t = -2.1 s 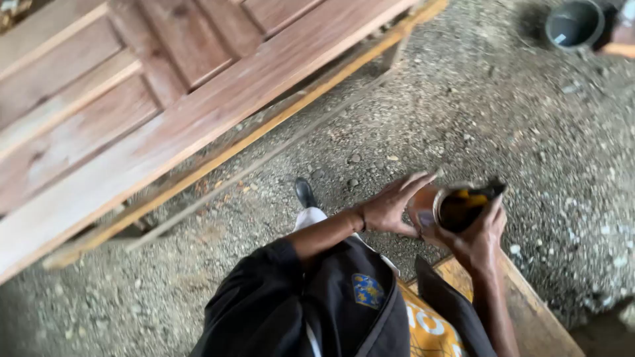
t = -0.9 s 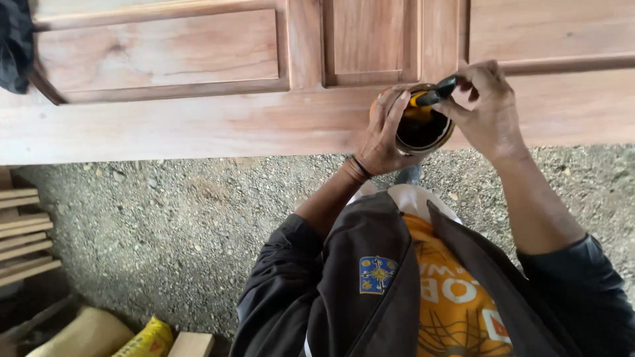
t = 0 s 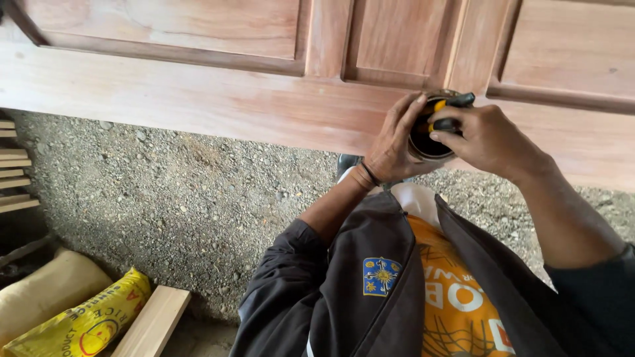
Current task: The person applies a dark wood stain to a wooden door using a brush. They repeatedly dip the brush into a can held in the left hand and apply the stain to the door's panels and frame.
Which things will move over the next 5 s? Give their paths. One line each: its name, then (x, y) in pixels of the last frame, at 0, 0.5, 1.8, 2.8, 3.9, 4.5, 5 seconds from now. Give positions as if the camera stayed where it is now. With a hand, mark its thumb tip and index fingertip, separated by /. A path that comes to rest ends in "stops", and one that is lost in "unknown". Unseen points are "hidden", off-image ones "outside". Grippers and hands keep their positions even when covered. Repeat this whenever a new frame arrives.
open metal can of wood stain: (435, 127) (440, 127) (456, 128) (443, 125) (458, 121) stops
wide yellow and black paintbrush: (442, 126) (495, 112) (498, 114) (493, 103) (519, 132) (524, 137) (554, 96)
left hand: (443, 162)/(422, 99) (447, 161)/(423, 98) (430, 121)/(451, 102) (443, 153)/(444, 118) (452, 149)/(460, 100) (455, 152)/(463, 102) (449, 153)/(460, 106)
right hand: (438, 136)/(431, 122) (493, 118)/(494, 105) (483, 112)/(492, 105) (482, 119)/(473, 106) (512, 149)/(496, 135) (515, 154)/(494, 138) (527, 97)/(528, 90)

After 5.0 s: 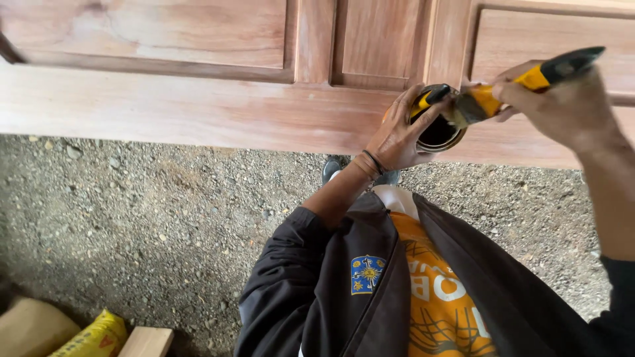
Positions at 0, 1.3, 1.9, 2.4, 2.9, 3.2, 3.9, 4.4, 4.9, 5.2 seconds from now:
open metal can of wood stain: (437, 121) (428, 122) (511, 144) outside outside outside outside outside outside outside
wide yellow and black paintbrush: (521, 86) (542, 140) outside outside outside outside outside outside outside outside
small yellow and black paintbrush: (428, 100) (416, 99) (503, 125) outside outside outside outside outside outside outside
left hand: (433, 150)/(441, 104) (432, 150)/(435, 96) (509, 171)/(520, 117) outside outside outside outside outside outside outside
right hand: (499, 89)/(499, 83) (547, 132)/(543, 133) outside outside outside outside outside outside outside outside

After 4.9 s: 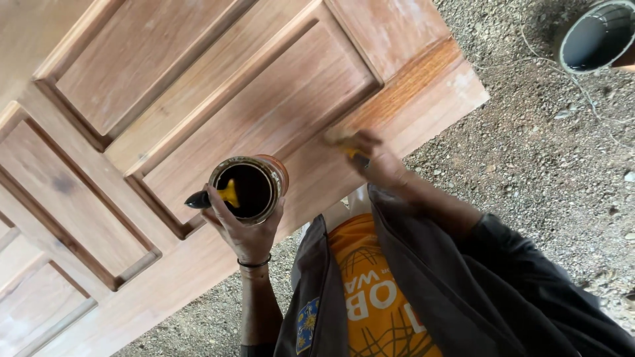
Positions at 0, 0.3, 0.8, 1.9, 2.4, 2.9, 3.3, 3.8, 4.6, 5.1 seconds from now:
open metal can of wood stain: (248, 188) (248, 195) (246, 201) (250, 204) (242, 222) (189, 281) (160, 313) (162, 317) (160, 315) (154, 317)
wide yellow and black paintbrush: (349, 151) (441, 97) (382, 154) (430, 146) (458, 136) (278, 257) (416, 150) (281, 231) (288, 201) (285, 186)
small yellow and black paintbrush: (213, 196) (214, 204) (211, 210) (214, 215) (208, 234) (157, 293) (128, 328) (131, 332) (130, 335) (124, 338)
left hand: (279, 196)/(210, 188) (279, 202)/(210, 196) (277, 208)/(206, 203) (281, 216)/(207, 204) (273, 223)/(203, 227) (218, 278)/(153, 289) (191, 309)/(124, 325) (194, 312)/(125, 329) (193, 312)/(122, 336) (191, 312)/(115, 334)
right hand: (348, 157)/(346, 152) (409, 102)/(415, 94) (374, 155)/(375, 142) (417, 144)/(412, 142) (450, 132)/(448, 136) (275, 263)/(277, 262) (406, 144)/(409, 144) (265, 233)/(272, 233) (273, 203)/(279, 200) (297, 176)/(280, 171)

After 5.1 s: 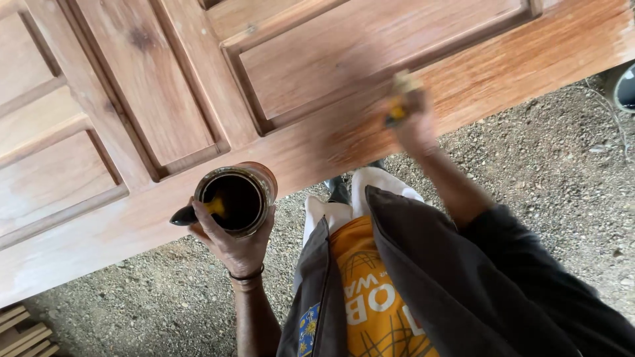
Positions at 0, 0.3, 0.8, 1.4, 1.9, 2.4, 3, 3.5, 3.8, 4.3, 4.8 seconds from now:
open metal can of wood stain: (235, 198) (238, 193) (237, 190) (239, 203) (225, 228) (218, 233) (213, 229) (218, 222) (218, 219) (227, 205) (250, 187)
wide yellow and black paintbrush: (400, 101) (391, 102) (524, 21) (421, 45) (422, 57) (342, 94) (308, 87) (303, 94) (378, 59) (340, 82) (486, 18)
small yellow and black paintbrush: (198, 211) (201, 205) (201, 203) (207, 222) (196, 247) (192, 251) (188, 243) (192, 237) (191, 235) (196, 222) (217, 204)
left hand: (270, 209)/(192, 201) (271, 202)/(193, 194) (272, 199)/(194, 193) (277, 206)/(197, 214) (263, 226)/(186, 241) (258, 230)/(183, 246) (255, 225)/(178, 238) (259, 219)/(181, 232) (259, 217)/(181, 231) (266, 212)/(188, 216) (286, 193)/(209, 196)
right hand: (426, 88)/(397, 86) (385, 103)/(376, 100) (520, 30)/(526, 28) (428, 61)/(445, 53) (421, 77)/(419, 74) (346, 108)/(342, 104) (300, 107)/(297, 103) (306, 113)/(306, 107) (379, 82)/(390, 76) (340, 101)/(337, 96) (480, 35)/(485, 28)

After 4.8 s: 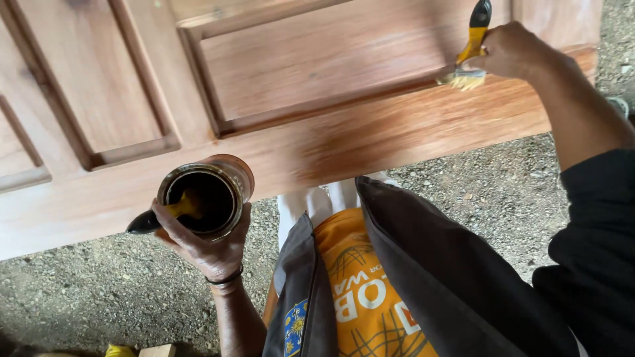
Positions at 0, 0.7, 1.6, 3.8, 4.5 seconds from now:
open metal can of wood stain: (205, 197) (248, 188) (256, 186) hidden (282, 178)
wide yellow and black paintbrush: (473, 48) (488, 19) outside outside (531, 15)
small yellow and black paintbrush: (164, 214) (211, 207) (220, 205) hidden (244, 194)
left hand: (246, 204)/(155, 207) (286, 197)/(203, 198) (295, 193)/(215, 196) unknown
right hand: (465, 64)/(471, 56) (492, 43)/(502, 43) outside outside (516, 41)/(517, 34)

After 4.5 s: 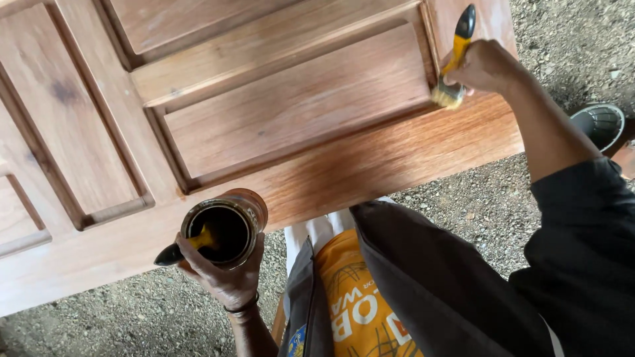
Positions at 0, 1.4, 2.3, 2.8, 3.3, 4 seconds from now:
open metal can of wood stain: (223, 230) (219, 237) (209, 246) (209, 247) (174, 275) (74, 312)
wide yellow and black paintbrush: (456, 58) (352, 151) (397, 122) (432, 103) (323, 155) (318, 140)
small yellow and black paintbrush: (187, 248) (184, 255) (174, 265) (173, 267) (141, 297) (46, 331)
left hand: (260, 235)/(178, 238) (255, 241)/(174, 249) (244, 248)/(166, 261) (245, 249)/(164, 261) (211, 272)/(129, 292) (117, 305)/(28, 332)
right hand: (447, 81)/(450, 74) (346, 154)/(334, 147) (401, 126)/(385, 123) (432, 107)/(419, 100) (331, 156)/(315, 152) (320, 150)/(320, 134)

